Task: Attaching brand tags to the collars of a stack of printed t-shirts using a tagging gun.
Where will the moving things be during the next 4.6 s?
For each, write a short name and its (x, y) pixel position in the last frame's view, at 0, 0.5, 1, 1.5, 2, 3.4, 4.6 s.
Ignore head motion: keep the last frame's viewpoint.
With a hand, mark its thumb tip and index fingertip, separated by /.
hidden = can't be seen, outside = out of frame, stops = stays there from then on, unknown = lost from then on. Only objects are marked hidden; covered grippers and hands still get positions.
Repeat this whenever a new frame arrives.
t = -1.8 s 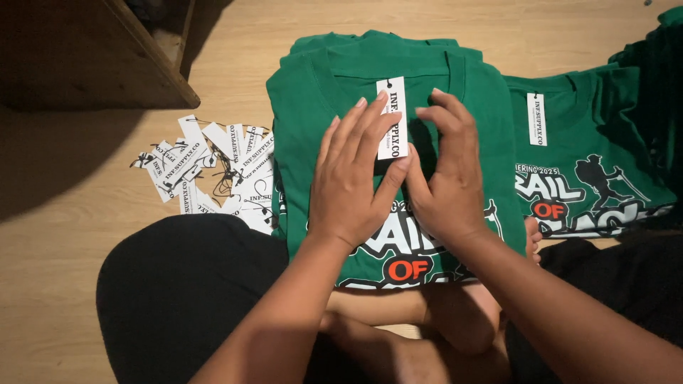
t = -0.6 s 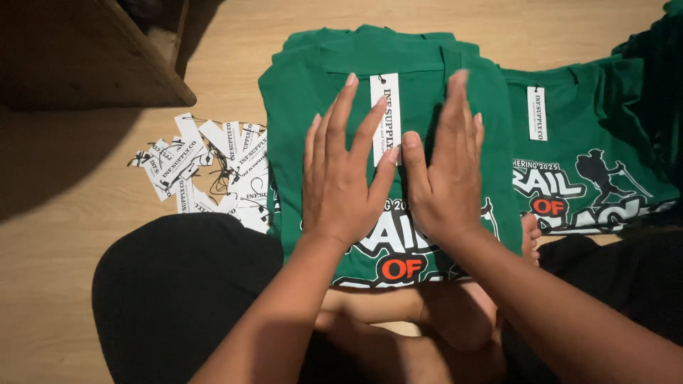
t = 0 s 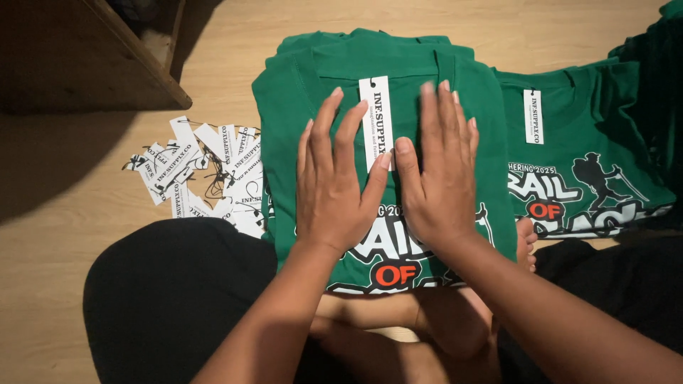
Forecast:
folded green printed t-shirt: (384, 176) (384, 176) (384, 176) (384, 176) (380, 173) (380, 164) (401, 173)
white brand tag with string: (377, 123) (377, 123) (377, 123) (377, 123) (368, 119) (369, 107) (381, 110)
left hand: (384, 159)/(360, 104) (383, 156)/(354, 98) (386, 157)/(373, 100) (392, 155)/(373, 101) (278, 95)/(277, 56) (256, 63)/(229, 41) (285, 119)/(289, 63)
right hand: (401, 144)/(428, 91) (401, 143)/(429, 88) (400, 141)/(412, 92) (400, 141)/(405, 95) (477, 85)/(461, 51) (495, 58)/(491, 56) (492, 128)/(490, 74)

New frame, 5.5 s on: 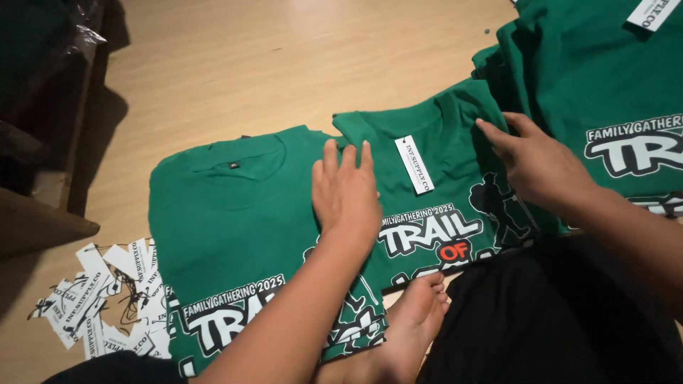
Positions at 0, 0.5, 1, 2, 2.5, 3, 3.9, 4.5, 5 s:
stack of green printed t-shirts: (251, 251) (251, 251) (251, 251) (251, 251) (251, 251) (251, 251) (266, 256) (258, 257) (250, 272)
left hand: (368, 192)/(360, 146) (367, 176)/(360, 146) (390, 192)/(363, 161) (282, 162)/(262, 134) (257, 184)/(235, 154) (183, 213)/(147, 219) (195, 213)/(175, 250) (179, 216)/(176, 259) (190, 224)/(190, 281)
right hand: (503, 156)/(480, 126) (491, 164)/(482, 134) (463, 182)/(470, 139) (293, 176)/(290, 135) (269, 194)/(253, 164) (316, 190)/(332, 153) (311, 196)/(377, 200) (302, 200)/(371, 206) (295, 198)/(348, 221)

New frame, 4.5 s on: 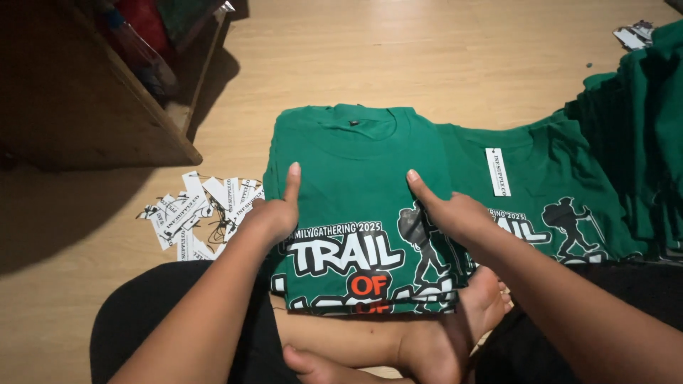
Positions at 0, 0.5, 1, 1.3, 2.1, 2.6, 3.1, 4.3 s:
stack of green printed t-shirts: (361, 210) (362, 215) (364, 214) (367, 216) (362, 218) (367, 218) (375, 226) (362, 234)
left hand: (291, 164)/(265, 205) (306, 170)/(277, 225) (298, 161)/(260, 225) (288, 180)/(264, 230) (297, 200)/(261, 254) (302, 203)/(274, 257) (327, 230)/(271, 257) (303, 261)/(278, 259)
right hand: (399, 176)/(449, 203) (402, 169)/(430, 209) (393, 175)/(429, 211) (411, 173)/(427, 199) (414, 180)/(427, 215) (426, 178)/(431, 182) (426, 187)/(428, 206) (420, 222)/(438, 239)

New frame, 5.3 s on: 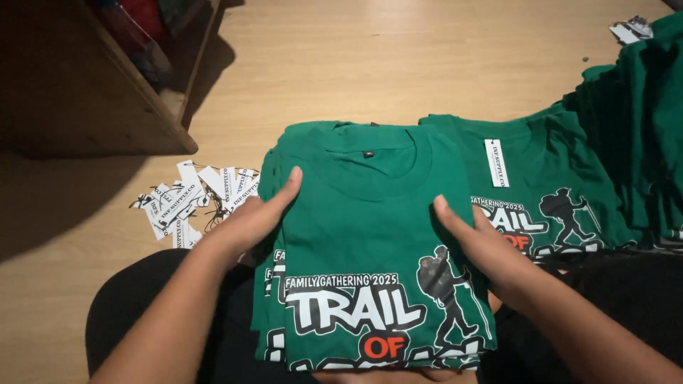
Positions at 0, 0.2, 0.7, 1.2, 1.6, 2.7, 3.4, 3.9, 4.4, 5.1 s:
left hand: (298, 174)/(284, 212) (303, 159)/(229, 143) (351, 168)/(341, 132) (376, 183)/(353, 146) (370, 177)/(356, 140) (355, 174)/(349, 139) (365, 158)/(364, 131) (364, 156)/(367, 143) (366, 157)/(365, 155) (272, 153)/(271, 147)
right hand: (424, 195)/(446, 208) (417, 187)/(473, 178) (361, 173)/(358, 140) (376, 153)/(379, 145) (389, 146)/(381, 139) (361, 160)/(356, 139) (368, 152)/(369, 142) (377, 160)/(370, 147) (382, 151)/(374, 150) (371, 155)/(377, 157)

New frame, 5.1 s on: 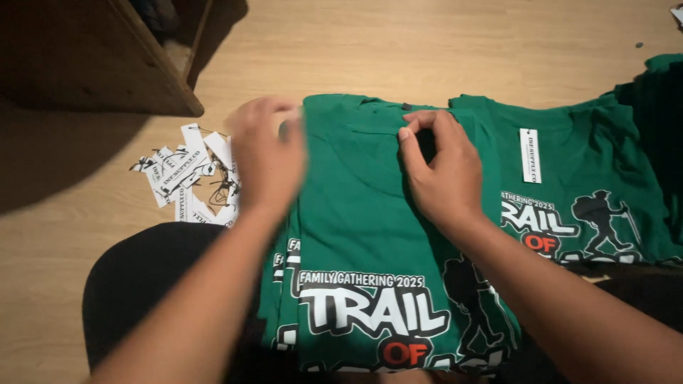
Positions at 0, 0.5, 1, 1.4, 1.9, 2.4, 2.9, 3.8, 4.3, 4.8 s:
white brand tag with string: hidden hidden hidden hidden (234, 149) (382, 163) (402, 172) (414, 175) (414, 173) (441, 146)
left hand: (292, 121)/(291, 114) (230, 189)/(226, 187) (239, 196)/(227, 195) (226, 182)/(221, 183) (201, 148)/(197, 135) (382, 117)/(401, 104) (415, 129)/(416, 96) (410, 135)/(398, 122) (412, 136)/(395, 156) (387, 111)/(369, 151)
right hand: (404, 133)/(411, 137) (412, 124)/(411, 133) (413, 125)/(412, 133) (411, 125)/(412, 134) (410, 124)/(414, 134) (385, 152)/(397, 111) (394, 149)/(395, 125) (401, 146)/(401, 124) (377, 167)/(405, 124) (391, 135)/(408, 119)

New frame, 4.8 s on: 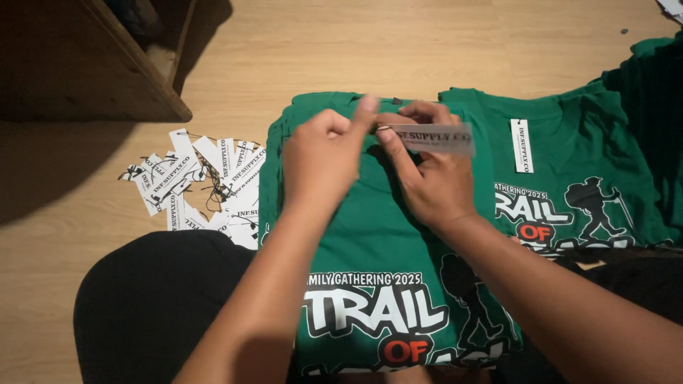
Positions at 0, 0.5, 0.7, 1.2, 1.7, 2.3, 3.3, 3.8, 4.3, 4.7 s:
white brand tag with string: (429, 139) (365, 124) (390, 115) (382, 149) (314, 224) (354, 236) (348, 228) (347, 228) (352, 227) (338, 227)
left hand: (372, 105)/(356, 146) (316, 127)/(306, 133) (372, 116)/(344, 142) (366, 110)/(340, 144) (396, 118)/(366, 129) (409, 141)/(351, 76) (389, 114)/(360, 85) (378, 88)/(361, 94) (369, 85)/(364, 98) (315, 94)/(315, 97)
right hand: (378, 129)/(394, 112) (410, 116)/(449, 76) (375, 139)/(378, 125) (395, 131)/(390, 99) (380, 144)/(383, 107) (380, 159)/(369, 136) (369, 164)/(367, 142) (358, 151)/(360, 154) (373, 133)/(360, 137) (412, 113)/(392, 107)

